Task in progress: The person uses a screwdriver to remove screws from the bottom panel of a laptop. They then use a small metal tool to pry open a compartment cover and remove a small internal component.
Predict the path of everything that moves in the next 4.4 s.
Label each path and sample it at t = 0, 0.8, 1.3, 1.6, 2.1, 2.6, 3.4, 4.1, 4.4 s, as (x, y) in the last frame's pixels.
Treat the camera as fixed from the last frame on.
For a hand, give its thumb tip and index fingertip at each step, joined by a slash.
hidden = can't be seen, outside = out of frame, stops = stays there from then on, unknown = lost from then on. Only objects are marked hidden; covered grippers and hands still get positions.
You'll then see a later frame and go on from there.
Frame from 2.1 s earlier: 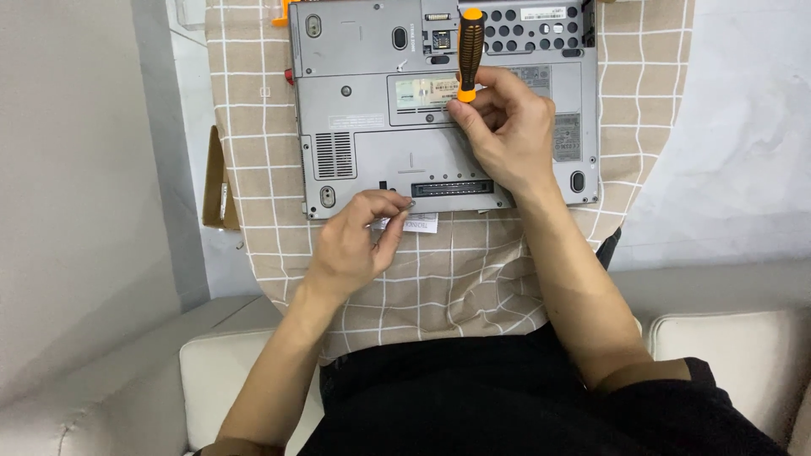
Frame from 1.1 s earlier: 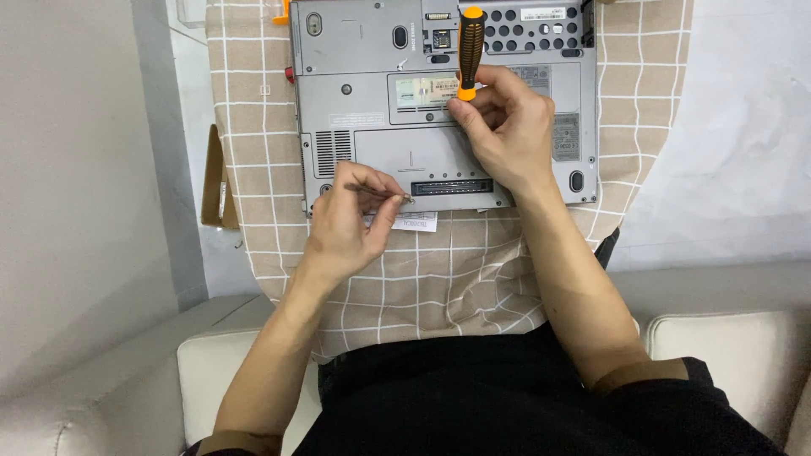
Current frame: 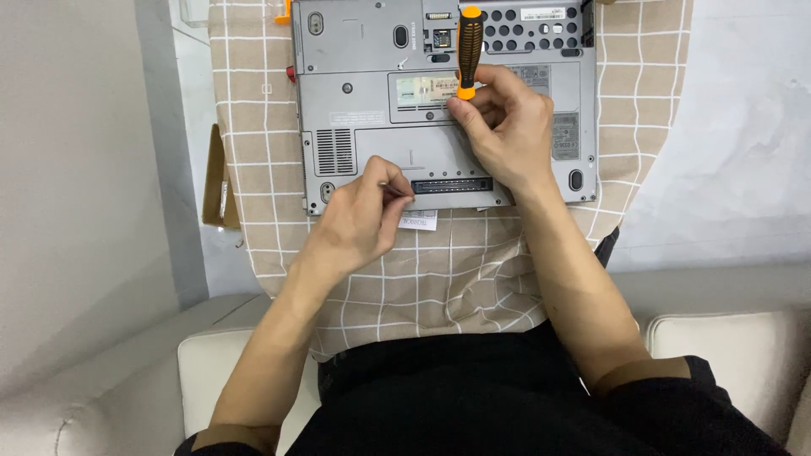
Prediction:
metal tweezers: (390, 193) (375, 186) (386, 224) (383, 213) (378, 205) (385, 203) (386, 184) (385, 184) (388, 191)
left hand: (405, 202)/(400, 191) (399, 195)/(383, 183) (405, 213)/(393, 216) (404, 208)/(390, 206) (401, 206)/(385, 196) (402, 204)/(397, 196) (403, 196)/(392, 181) stops

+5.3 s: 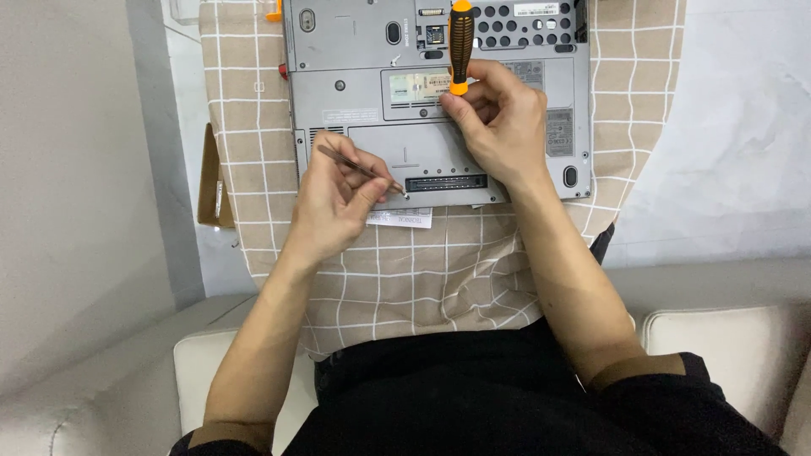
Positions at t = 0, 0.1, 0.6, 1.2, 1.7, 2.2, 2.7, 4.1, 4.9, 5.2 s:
orange and black screwdriver: (460, 46) (460, 46) (472, 127) (463, 118) (452, 99) (358, 71) (335, 61) (338, 138) (332, 25) (339, 6)
metal tweezers: (359, 168) (352, 157) (366, 112) (347, 100) hidden hidden hidden hidden hidden hidden
left hand: (384, 178)/(356, 162) (377, 168)/(346, 152) (393, 115)/(359, 102) (381, 104)/(344, 83) (395, 106)/(353, 41) (394, 87)/(398, 68) (380, 77)/(369, 64) (371, 82)/(391, 81) outside outside
right hand: (445, 96)/(456, 75) (445, 97)/(457, 76) (429, 147)/(453, 131) (432, 132)/(457, 113) (431, 132)/(449, 106) (431, 126)/(438, 83) (427, 79)/(418, 72) (423, 80)/(439, 78) (400, 30)/(399, 11) (405, 27)/(403, 15)

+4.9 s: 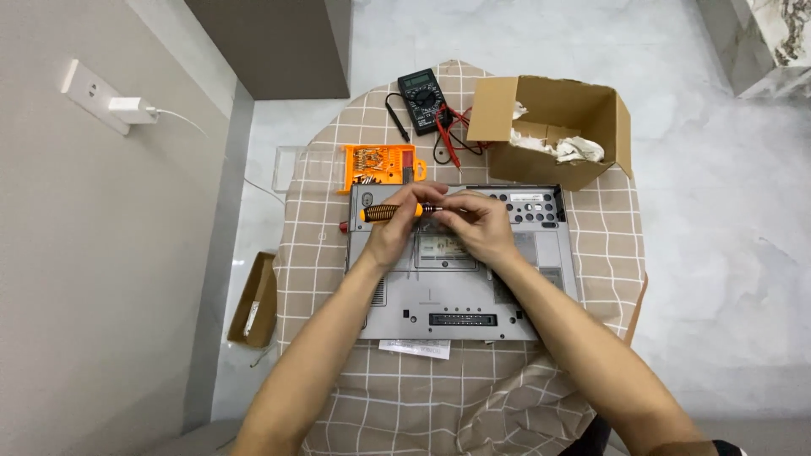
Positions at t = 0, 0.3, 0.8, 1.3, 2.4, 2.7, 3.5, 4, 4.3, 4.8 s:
orange and black screwdriver: (393, 212) (397, 201) (399, 199) (397, 189) (400, 207) (397, 207) (393, 207) (388, 212) (373, 230) (367, 254)
tiny silver screw: hidden hidden hidden hidden (461, 230) (461, 229) (458, 233) (449, 226) (432, 232) (422, 250)
left hand: (415, 192)/(442, 196) (424, 199)/(406, 193) (429, 200)/(416, 188) (407, 186)/(406, 179) (411, 214)/(405, 204) (408, 212)/(402, 203) (411, 210)/(399, 204) (409, 214)/(394, 213) (391, 228)/(377, 228) (384, 251)/(371, 249)
right hand: (434, 213)/(434, 203) (437, 212)/(436, 205) (440, 211)/(441, 200) (442, 208)/(447, 197) (448, 230)/(458, 229) (447, 230)/(458, 229) (446, 236)/(458, 228) (443, 228)/(451, 223) (438, 236)/(434, 229) (424, 252)/(423, 247)

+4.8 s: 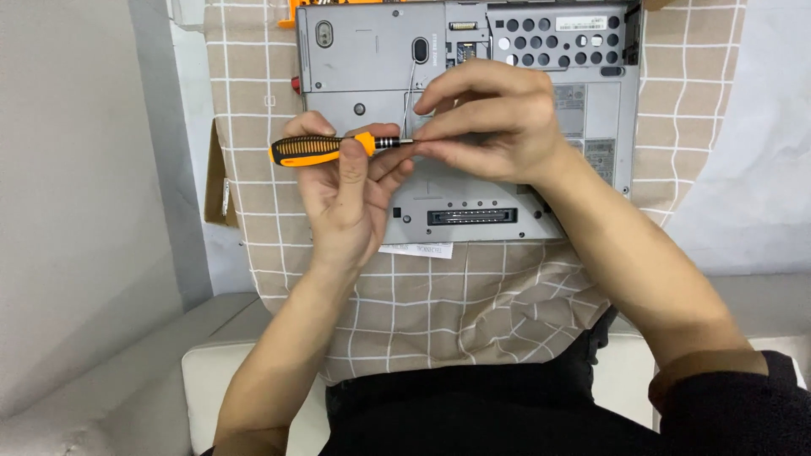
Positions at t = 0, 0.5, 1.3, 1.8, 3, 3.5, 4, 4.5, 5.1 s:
orange and black screwdriver: (324, 149) (306, 176) (528, 240) (541, 239) (541, 236) (538, 235) (542, 236) (535, 230) (551, 239)
gray laptop: (466, 127) (466, 127) (472, 124) (474, 127) (482, 136) stops
tiny silver screw: (417, 139) (403, 166) hidden hidden hidden hidden hidden hidden hidden
left hand: (352, 143)/(331, 140) (330, 172)/(313, 169) (555, 251)/(542, 231) (560, 250)/(552, 228) (566, 251)/(553, 228) (566, 252)/(551, 228) (566, 251)/(553, 230) (565, 249)/(550, 225) (566, 258)/(568, 234)
right hand: (420, 146)/(419, 135) (485, 216)/(492, 148) (562, 253)/(591, 219) (562, 253)/(591, 217) (545, 246)/(550, 247) (548, 242)/(550, 249) (550, 241)/(553, 251) (549, 241)/(551, 250) (546, 240)/(558, 252)

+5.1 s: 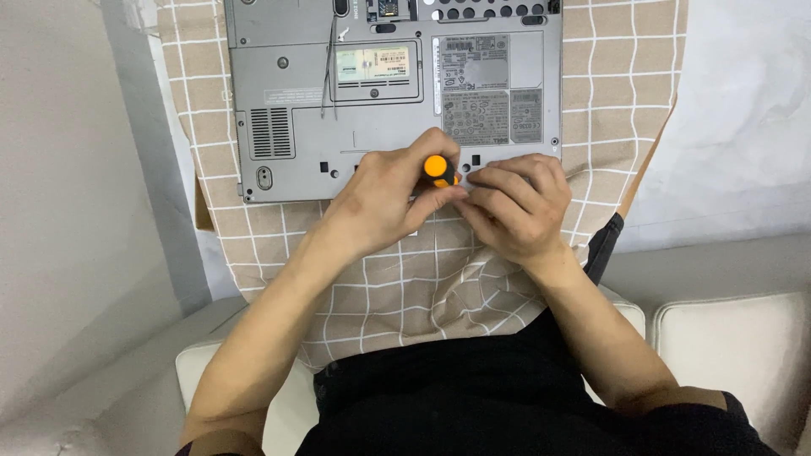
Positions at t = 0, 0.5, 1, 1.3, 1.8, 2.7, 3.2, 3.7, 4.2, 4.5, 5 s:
orange and black screwdriver: (441, 171) (448, 147) (442, 149) (448, 159) (462, 171) hidden hidden hidden hidden hidden hidden
left hand: (460, 193)/(456, 164) (468, 187)/(464, 150) (464, 184)/(458, 153) (468, 188)/(460, 158) (465, 202)/(479, 164) (474, 181)/(456, 206) (497, 229)/(498, 171) (463, 165)/(453, 195) (456, 201)/(463, 213) (454, 168)/(445, 201) (510, 191)/(457, 195)
right hand: (455, 184)/(468, 197) (457, 189)/(475, 197) (458, 187)/(467, 192) (458, 186)/(462, 192) (455, 192)/(472, 195) (473, 189)/(480, 189) (477, 185)/(504, 189) (466, 204)/(469, 162) (472, 182)/(464, 184) (472, 193)/(472, 188) (468, 189)/(489, 189)

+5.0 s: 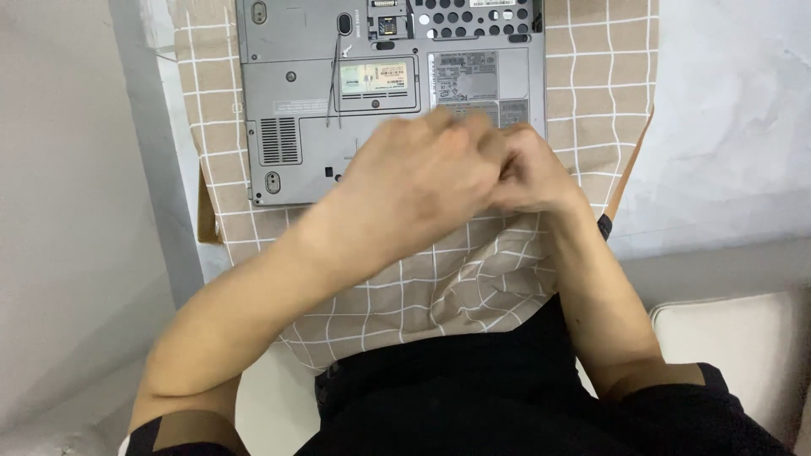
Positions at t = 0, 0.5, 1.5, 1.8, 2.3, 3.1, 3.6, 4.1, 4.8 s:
orange and black screwdriver: hidden hidden hidden hidden hidden hidden hidden (468, 138) (455, 166)
left hand: (500, 178)/(452, 183) (456, 166)/(449, 193) (462, 154)/(443, 180) (513, 176)/(444, 196) (450, 169)/(448, 195) (448, 175)/(449, 200) (480, 172)/(433, 183) (461, 154)/(505, 109) (433, 169)/(458, 168)
right hand: (462, 183)/(482, 184) (464, 204)/(451, 164) (483, 185)/(457, 158) (461, 188)/(485, 181) (465, 200)/(476, 196) (470, 195)/(476, 175) (457, 195)/(472, 184) (461, 171)/(466, 169) (448, 188)/(461, 185)

